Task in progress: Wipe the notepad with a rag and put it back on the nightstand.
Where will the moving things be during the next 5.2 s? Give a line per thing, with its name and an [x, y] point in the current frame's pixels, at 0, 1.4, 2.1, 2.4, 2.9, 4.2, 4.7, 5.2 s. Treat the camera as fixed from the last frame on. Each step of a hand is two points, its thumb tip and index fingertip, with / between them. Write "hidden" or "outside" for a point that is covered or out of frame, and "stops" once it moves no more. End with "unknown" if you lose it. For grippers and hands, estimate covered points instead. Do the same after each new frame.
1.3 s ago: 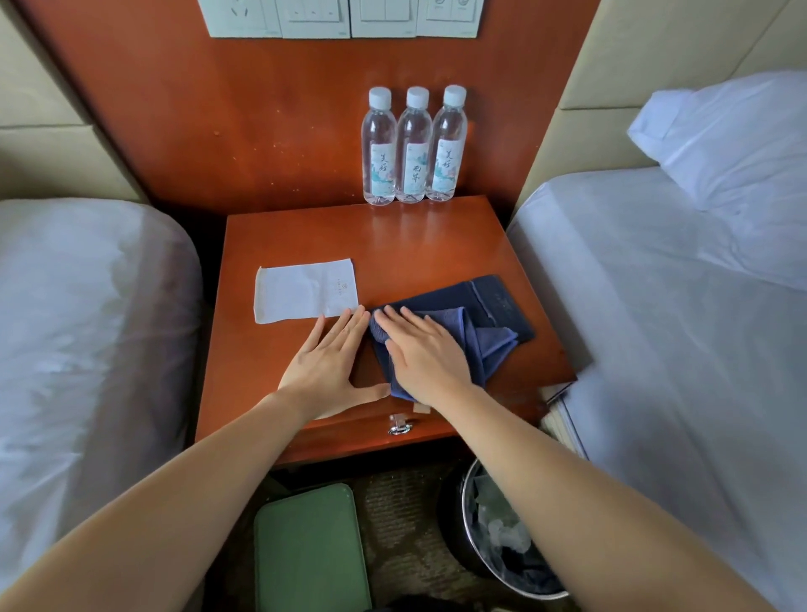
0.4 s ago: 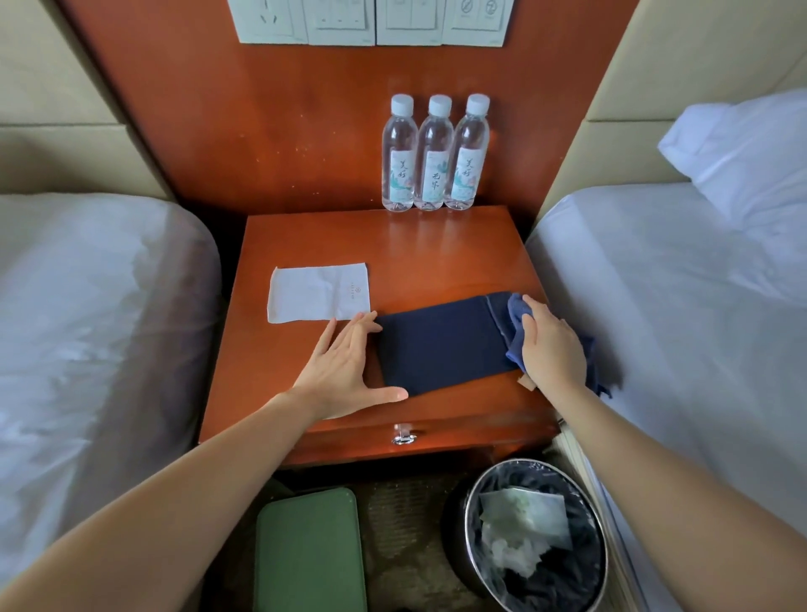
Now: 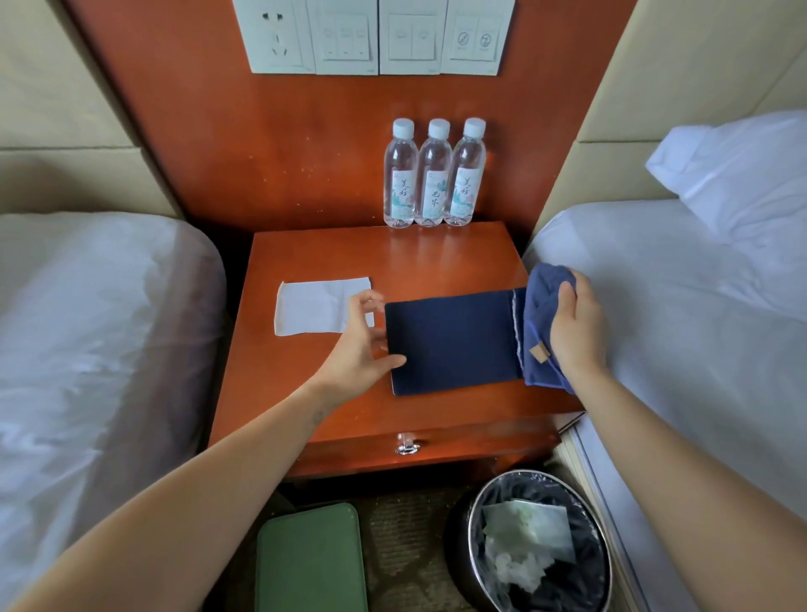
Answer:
blue rag: [545, 328] [558, 316] [549, 315] [504, 338] [438, 343] [467, 268] [483, 262] [483, 258]
dark blue notepad holder: [460, 339] [464, 332] [455, 354] [436, 360] [475, 347] [435, 356] [426, 360] [402, 344]
left hand: [399, 359]/[387, 306] [397, 343]/[399, 326] [409, 406]/[388, 332] [410, 410]/[379, 326] [409, 402]/[374, 337] [384, 420]/[351, 389] [389, 422]/[373, 387] [408, 401]/[373, 379]
right hand: [570, 286]/[560, 268] [537, 292]/[519, 294] [570, 284]/[565, 268] [475, 317]/[472, 296] [384, 346]/[382, 325] [450, 275]/[437, 253] [469, 283]/[441, 261] [467, 275]/[445, 255]

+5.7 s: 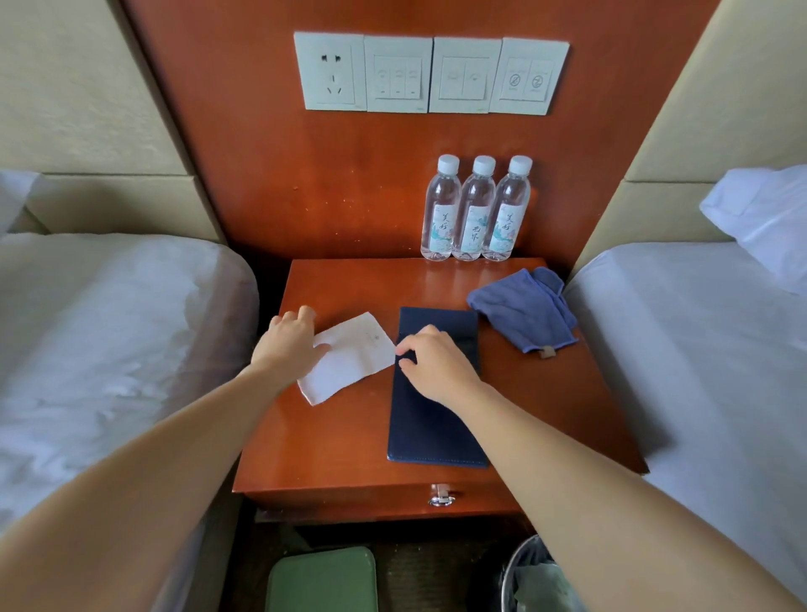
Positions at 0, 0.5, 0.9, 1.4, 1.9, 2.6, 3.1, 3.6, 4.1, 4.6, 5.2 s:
blue rag: [527, 309] [527, 309] [527, 309] [527, 309] [527, 309] [527, 309] [527, 309] [527, 309] [520, 305] [539, 401] [530, 402]
dark blue notepad holder: [435, 389] [435, 389] [435, 389] [435, 389] [435, 389] [441, 396] [442, 401] [443, 402] [439, 370] [445, 316] [461, 301]
white note paper: [347, 357] [327, 387] [343, 377] [436, 393] [440, 393] [442, 394] [442, 402] [440, 406] [437, 371] [445, 316] [463, 301]
left hand: [328, 344]/[308, 319] [320, 376]/[301, 365] [336, 376]/[326, 358] [423, 419]/[431, 368] [432, 426]/[431, 362] [434, 429]/[431, 364] [435, 428]/[433, 378] [421, 476]/[428, 382] [425, 421]/[425, 351] [432, 356]/[427, 314] [455, 338]/[445, 299]
right hand: [404, 354]/[397, 347] [360, 383]/[361, 367] [374, 346]/[378, 336] [466, 374]/[463, 363] [471, 352]/[479, 340] [468, 360]/[477, 331] [476, 369]/[477, 352] [467, 378]/[471, 351] [517, 335]/[511, 311] [504, 329]/[499, 340] [489, 325]/[492, 307]

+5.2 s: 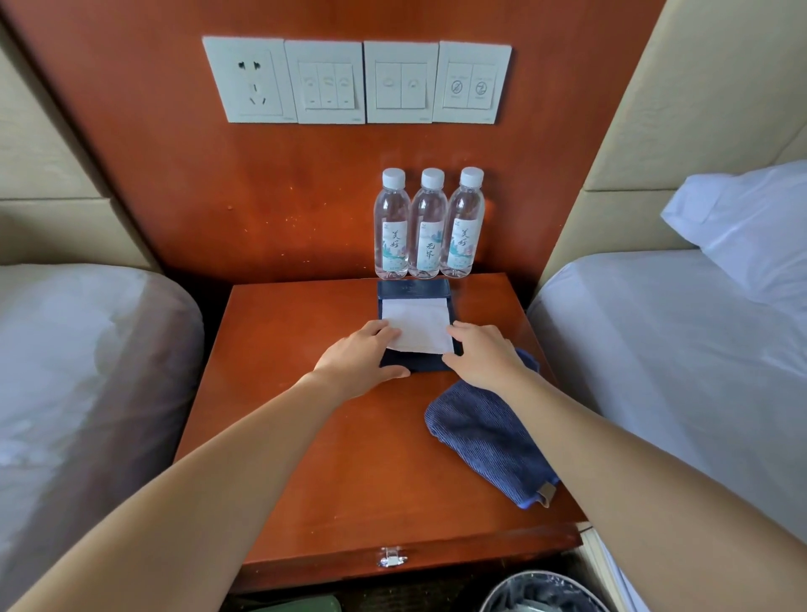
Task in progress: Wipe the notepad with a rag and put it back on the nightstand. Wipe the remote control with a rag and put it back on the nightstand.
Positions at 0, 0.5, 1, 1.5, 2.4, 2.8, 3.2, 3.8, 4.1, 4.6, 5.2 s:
blue rag: [492, 435] [489, 428] [390, 463] [276, 471] [282, 327] [279, 344] [320, 443] [516, 426] [509, 415] [528, 432] [528, 432]
left hand: [408, 368]/[399, 324] [397, 364]/[384, 312] [217, 416]/[226, 379] [216, 419]/[216, 382] [232, 441]/[200, 377] [234, 443]/[204, 380] [234, 444]/[204, 384] [233, 449]/[211, 383] [235, 441]/[209, 379] outside/[224, 520] outside
right hand: [445, 351]/[449, 331] [485, 359]/[495, 331] [335, 453]/[378, 407] [219, 484]/[254, 409] [243, 324]/[273, 285] [245, 339]/[275, 299] [272, 440]/[313, 380] [482, 404]/[517, 370] [488, 397]/[506, 378] [394, 548]/[409, 483] outside

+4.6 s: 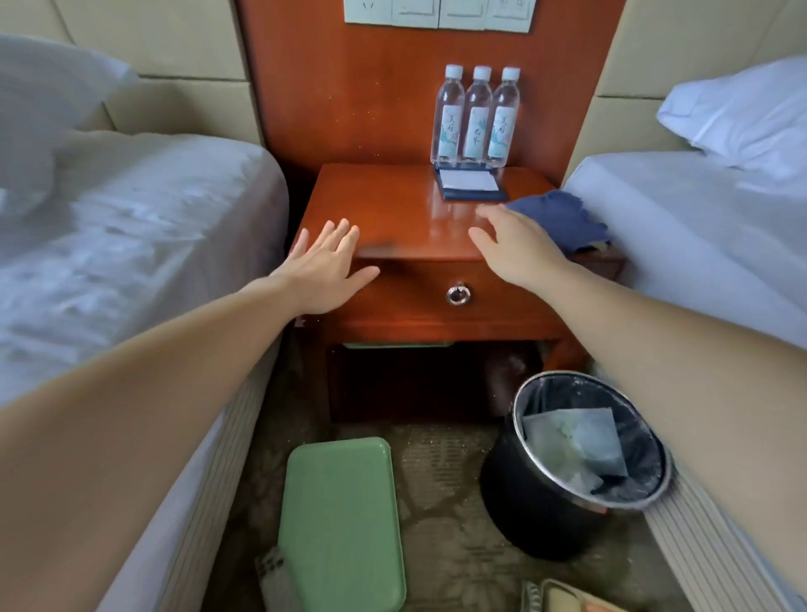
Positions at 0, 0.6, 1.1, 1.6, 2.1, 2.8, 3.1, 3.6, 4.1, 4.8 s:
beige remote control: [276, 580] [276, 580] [276, 580] outside [314, 552] [371, 436] [389, 377] [421, 278] [441, 212] [437, 208]
left hand: [374, 265]/[352, 222] [390, 449]/[367, 386] [320, 548]/[293, 501] [281, 584]/[258, 574] [308, 536]/[316, 536] [355, 444]/[363, 413] [367, 381]/[380, 351] [398, 269]/[413, 253] [429, 194]/[422, 187] [430, 230]/[431, 193]
right hand: [472, 226]/[478, 205] [449, 422]/[446, 383] [336, 565]/[336, 519] outside/[303, 595] [327, 565]/[318, 564] [387, 444]/[381, 447] [404, 382]/[390, 386] [436, 278]/[425, 286] [458, 201]/[444, 199] [452, 212]/[445, 210]

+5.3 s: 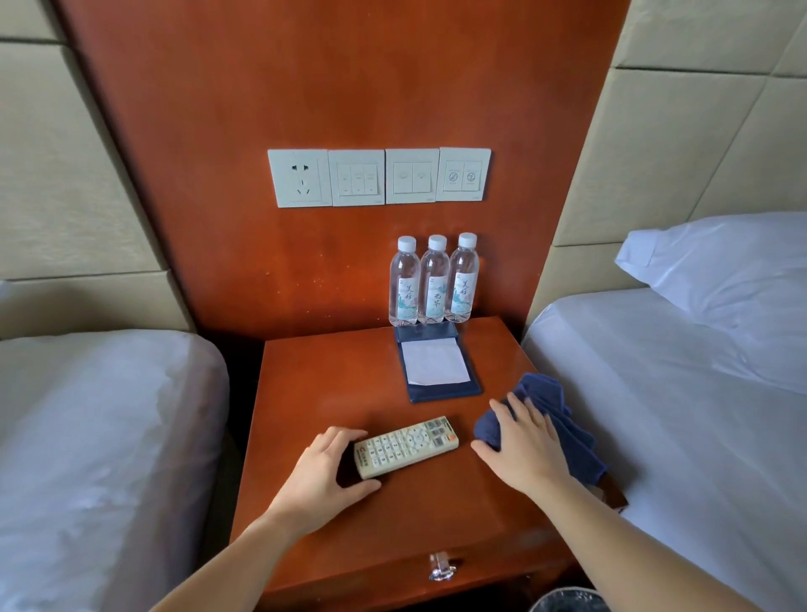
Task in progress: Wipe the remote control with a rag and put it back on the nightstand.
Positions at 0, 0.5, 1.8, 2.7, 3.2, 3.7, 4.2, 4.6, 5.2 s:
blue rag: [545, 427] [477, 416] [453, 454] [487, 476] [463, 494] [422, 505] [504, 478] [438, 480] [459, 466]
left hand: [382, 479]/[370, 426] [378, 471]/[367, 435] [379, 470]/[368, 438] [378, 481]/[368, 437] [373, 481]/[366, 442] [374, 479]/[367, 442] [373, 471]/[364, 435] [370, 455]/[361, 432] [360, 463]/[360, 436]
right hand: [473, 432]/[489, 391] [445, 415]/[444, 398] [398, 447]/[396, 414] [451, 438]/[437, 419] [412, 478]/[404, 453] [375, 482]/[364, 458] [474, 426]/[471, 407] [410, 425]/[407, 403] [438, 413]/[438, 399]

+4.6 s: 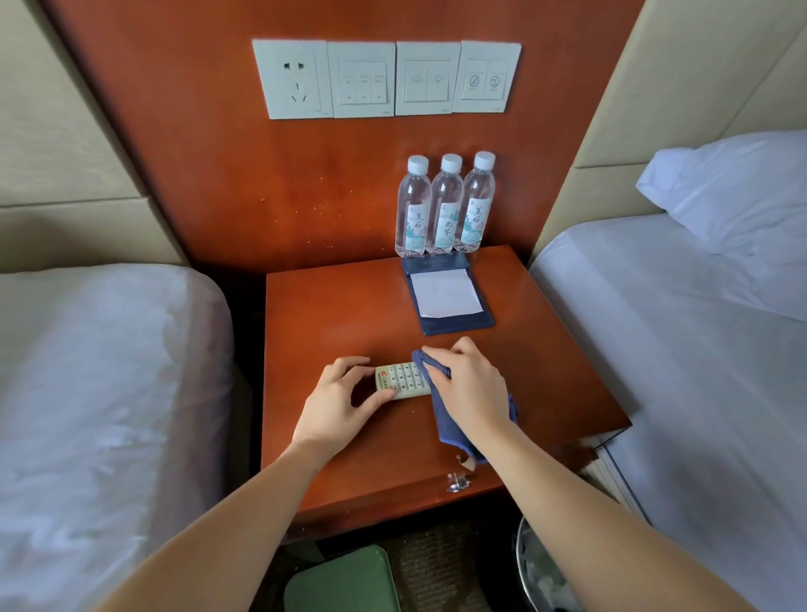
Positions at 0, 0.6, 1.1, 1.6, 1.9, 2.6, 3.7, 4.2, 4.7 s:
blue rag: [456, 410] [476, 397] [471, 401] [478, 413] [442, 426] [457, 418] [404, 421] [424, 420] [467, 395]
left hand: [392, 390]/[378, 367] [380, 396]/[379, 371] [380, 395]/[384, 370] [384, 403]/[372, 363] [384, 400]/[373, 367] [383, 406]/[370, 362] [370, 399]/[358, 370] [372, 401]/[360, 373] [377, 401]/[362, 374]
right hand: [429, 360]/[424, 339] [457, 349]/[455, 335] [454, 352]/[452, 334] [452, 366]/[450, 344] [405, 377]/[400, 363] [423, 370]/[418, 353] [363, 376]/[357, 366] [387, 374]/[381, 359] [444, 345]/[450, 362]

